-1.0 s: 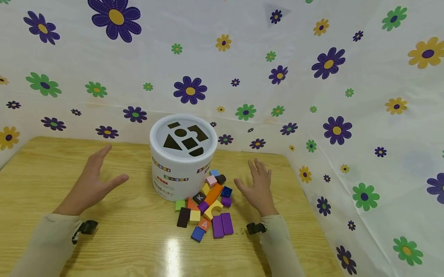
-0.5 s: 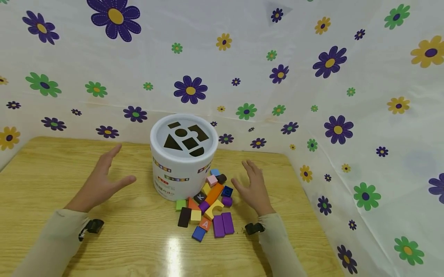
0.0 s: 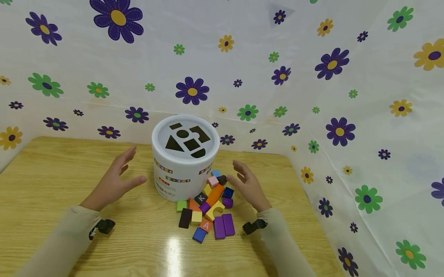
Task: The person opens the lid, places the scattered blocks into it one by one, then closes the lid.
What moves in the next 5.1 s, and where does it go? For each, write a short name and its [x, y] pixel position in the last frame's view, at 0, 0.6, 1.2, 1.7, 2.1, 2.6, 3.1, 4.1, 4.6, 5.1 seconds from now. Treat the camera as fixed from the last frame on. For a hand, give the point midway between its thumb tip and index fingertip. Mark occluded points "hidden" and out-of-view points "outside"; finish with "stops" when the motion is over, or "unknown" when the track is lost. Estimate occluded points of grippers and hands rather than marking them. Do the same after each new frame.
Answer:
white toy bucket: [185, 162] [185, 162] [180, 164] [151, 163] [133, 176] [131, 180] stops
white shape-sorter lid: [186, 138] [186, 138] [181, 139] [151, 140] [132, 155] [129, 158] stops
left hand: [145, 160] [157, 159] [161, 160] [131, 166] [114, 181] [111, 185] [115, 181] stops
right hand: [231, 167] [211, 161] [206, 160] [184, 163] [171, 175] [170, 178] [179, 174] [162, 179] stops

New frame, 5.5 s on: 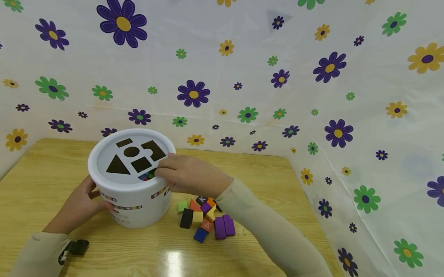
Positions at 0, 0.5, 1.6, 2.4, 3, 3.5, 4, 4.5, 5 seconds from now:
white shape-sorter lid: [132, 158] [131, 158] [131, 157] [138, 147] [182, 141] [228, 145] [258, 158] [263, 172] [264, 173]
right hand: [164, 179] [162, 181] [161, 180] [162, 169] [197, 167] [231, 168] [255, 175] [260, 186] [261, 188]

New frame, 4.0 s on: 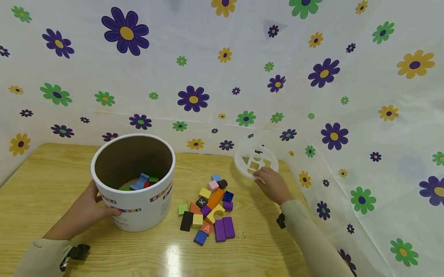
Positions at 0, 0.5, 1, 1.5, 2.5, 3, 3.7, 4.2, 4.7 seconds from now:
white shape-sorter lid: [256, 161] [262, 175] stops
purple cylinder block: [228, 206] [228, 206] [228, 206] [228, 206] [228, 206] [228, 205] [235, 187] [236, 176] [235, 167]
right hand: [254, 177] [259, 188] [259, 191] [246, 191] [231, 205] [231, 205] [238, 187] [240, 177] [240, 168]

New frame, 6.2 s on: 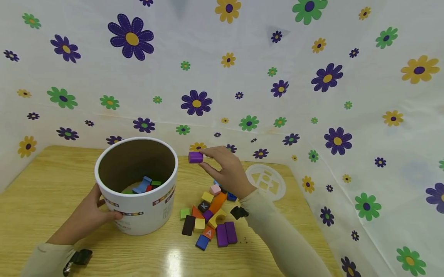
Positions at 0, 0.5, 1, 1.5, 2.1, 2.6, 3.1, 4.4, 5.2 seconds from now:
purple cylinder block: [196, 157] [166, 162] [159, 164] hidden hidden hidden hidden hidden hidden
dark blue cube block: [232, 197] [232, 197] [232, 197] [232, 197] [232, 197] [232, 197] [235, 196] [240, 195] [226, 172]
right hand: [202, 158] [172, 162] [168, 164] [170, 164] [211, 176] [235, 191] [235, 195] [237, 194] [227, 170]

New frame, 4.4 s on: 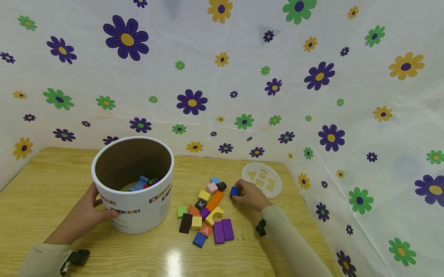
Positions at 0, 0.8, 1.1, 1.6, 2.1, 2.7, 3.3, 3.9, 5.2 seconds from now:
dark blue cube block: [235, 192] [220, 168] [201, 164] [175, 160] [162, 161] [151, 164] [139, 174] hidden hidden
right hand: [234, 192] [222, 168] [205, 164] [181, 159] [168, 162] [157, 164] [147, 168] [196, 170] [222, 196]

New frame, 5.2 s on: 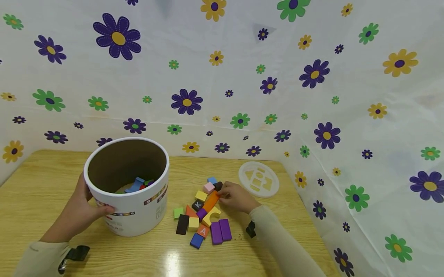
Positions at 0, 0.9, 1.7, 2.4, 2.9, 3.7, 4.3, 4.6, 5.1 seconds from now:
dark brown small block: [219, 185] [218, 185] [224, 183] [226, 171] [213, 164] [187, 155] [160, 159] [159, 161] hidden
right hand: [219, 196] [219, 185] [226, 182] [228, 171] [217, 165] [194, 157] [168, 161] [167, 162] [189, 165]

